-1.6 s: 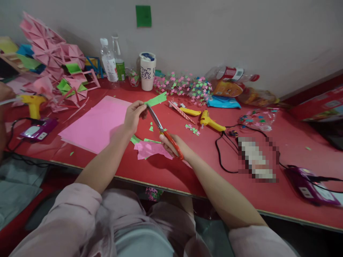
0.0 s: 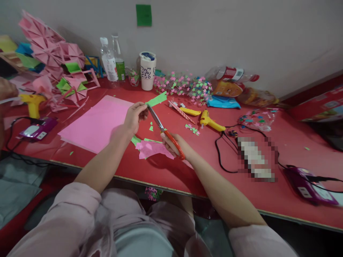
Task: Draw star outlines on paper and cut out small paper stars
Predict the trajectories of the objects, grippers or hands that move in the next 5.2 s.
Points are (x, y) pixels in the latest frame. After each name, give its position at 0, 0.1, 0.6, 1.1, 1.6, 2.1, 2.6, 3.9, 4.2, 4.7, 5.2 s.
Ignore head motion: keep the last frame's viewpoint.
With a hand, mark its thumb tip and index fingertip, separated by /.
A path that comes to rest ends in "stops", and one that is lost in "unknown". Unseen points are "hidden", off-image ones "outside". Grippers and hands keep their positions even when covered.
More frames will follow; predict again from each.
green paper strip: (157, 99) (157, 99) (157, 100) (157, 99) (156, 98) (151, 93) (151, 95) (150, 95) (150, 95) (154, 103) (155, 107)

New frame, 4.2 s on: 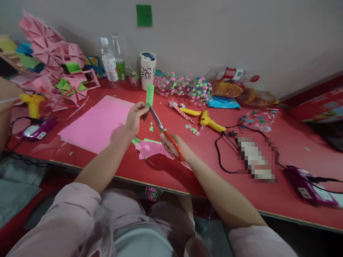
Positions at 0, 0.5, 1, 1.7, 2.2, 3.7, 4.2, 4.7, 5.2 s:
green paper strip: (150, 95) (154, 103) (155, 107) (156, 112) (156, 111) (147, 104) (148, 104) (158, 108) (159, 103)
left hand: (149, 109)/(145, 112) (143, 102)/(141, 107) (145, 103)/(143, 106) (144, 106)/(144, 107) (145, 105)/(145, 107) (144, 106)/(144, 108) (144, 106)/(142, 108) (144, 106)/(144, 108) (146, 106)/(148, 109)

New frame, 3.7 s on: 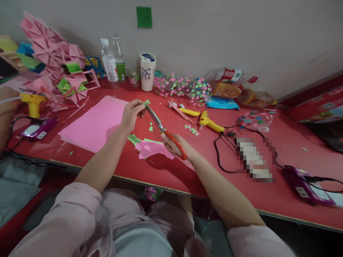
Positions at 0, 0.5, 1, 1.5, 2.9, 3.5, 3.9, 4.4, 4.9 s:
red and yellow handled scissors: (163, 129) (164, 129) (162, 129) (162, 129) (183, 117) (195, 116) (194, 116) (185, 117) (191, 116)
green paper strip: (147, 104) (147, 105) (158, 108) (159, 104) (166, 120) (175, 119) (174, 120) (168, 123) (169, 121)
small green paper star: hidden hidden hidden hidden (157, 118) (165, 130) hidden hidden hidden
left hand: (144, 106)/(144, 108) (143, 106)/(142, 108) (144, 106)/(144, 109) (146, 107)/(148, 109) (156, 117)/(156, 121) (163, 131)/(161, 133) (163, 124)/(162, 123) (164, 123)/(163, 125) (166, 124)/(167, 125)
right hand: (159, 132)/(167, 142) (159, 133)/(166, 141) (160, 131)/(164, 143) (160, 131)/(163, 143) (171, 124)/(177, 131) (181, 122)/(186, 128) (179, 123)/(184, 129) (174, 126)/(179, 130) (178, 126)/(182, 132)

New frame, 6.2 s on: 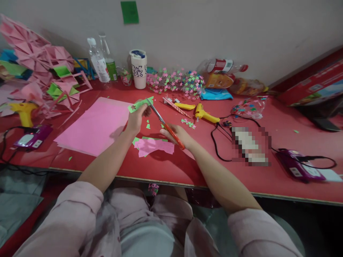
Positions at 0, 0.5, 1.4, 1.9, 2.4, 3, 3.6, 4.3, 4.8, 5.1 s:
green paper strip: (141, 104) (142, 104) (142, 104) (141, 104) (146, 100) (149, 103) stops
left hand: (148, 102)/(147, 108) (148, 103)/(148, 112) (148, 101)/(148, 111) (148, 102)/(148, 111) (136, 96)/(132, 89) (146, 102)/(146, 105) (145, 103)/(145, 105) (148, 104)/(146, 108) stops
right hand: (158, 131)/(169, 134) (159, 131)/(169, 134) (160, 128)/(168, 135) (160, 127)/(168, 134) (163, 123)/(170, 132) stops

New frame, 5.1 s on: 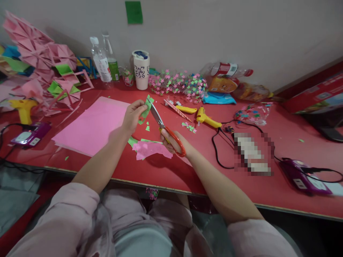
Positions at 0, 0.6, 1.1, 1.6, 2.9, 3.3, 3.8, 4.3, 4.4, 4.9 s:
green paper strip: (147, 107) (149, 108) (149, 107) (152, 101) (134, 93) stops
left hand: (147, 106)/(144, 110) (149, 107)/(147, 111) (148, 106)/(146, 111) (150, 111)/(148, 111) (142, 101)/(142, 105) stops

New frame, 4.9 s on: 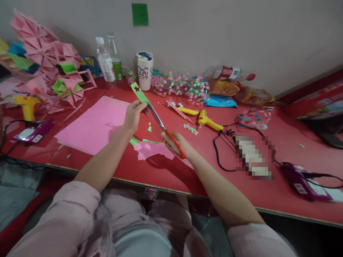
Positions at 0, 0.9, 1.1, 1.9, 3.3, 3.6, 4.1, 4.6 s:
green paper strip: (140, 94) (140, 100) (140, 100) (142, 103) (148, 92) stops

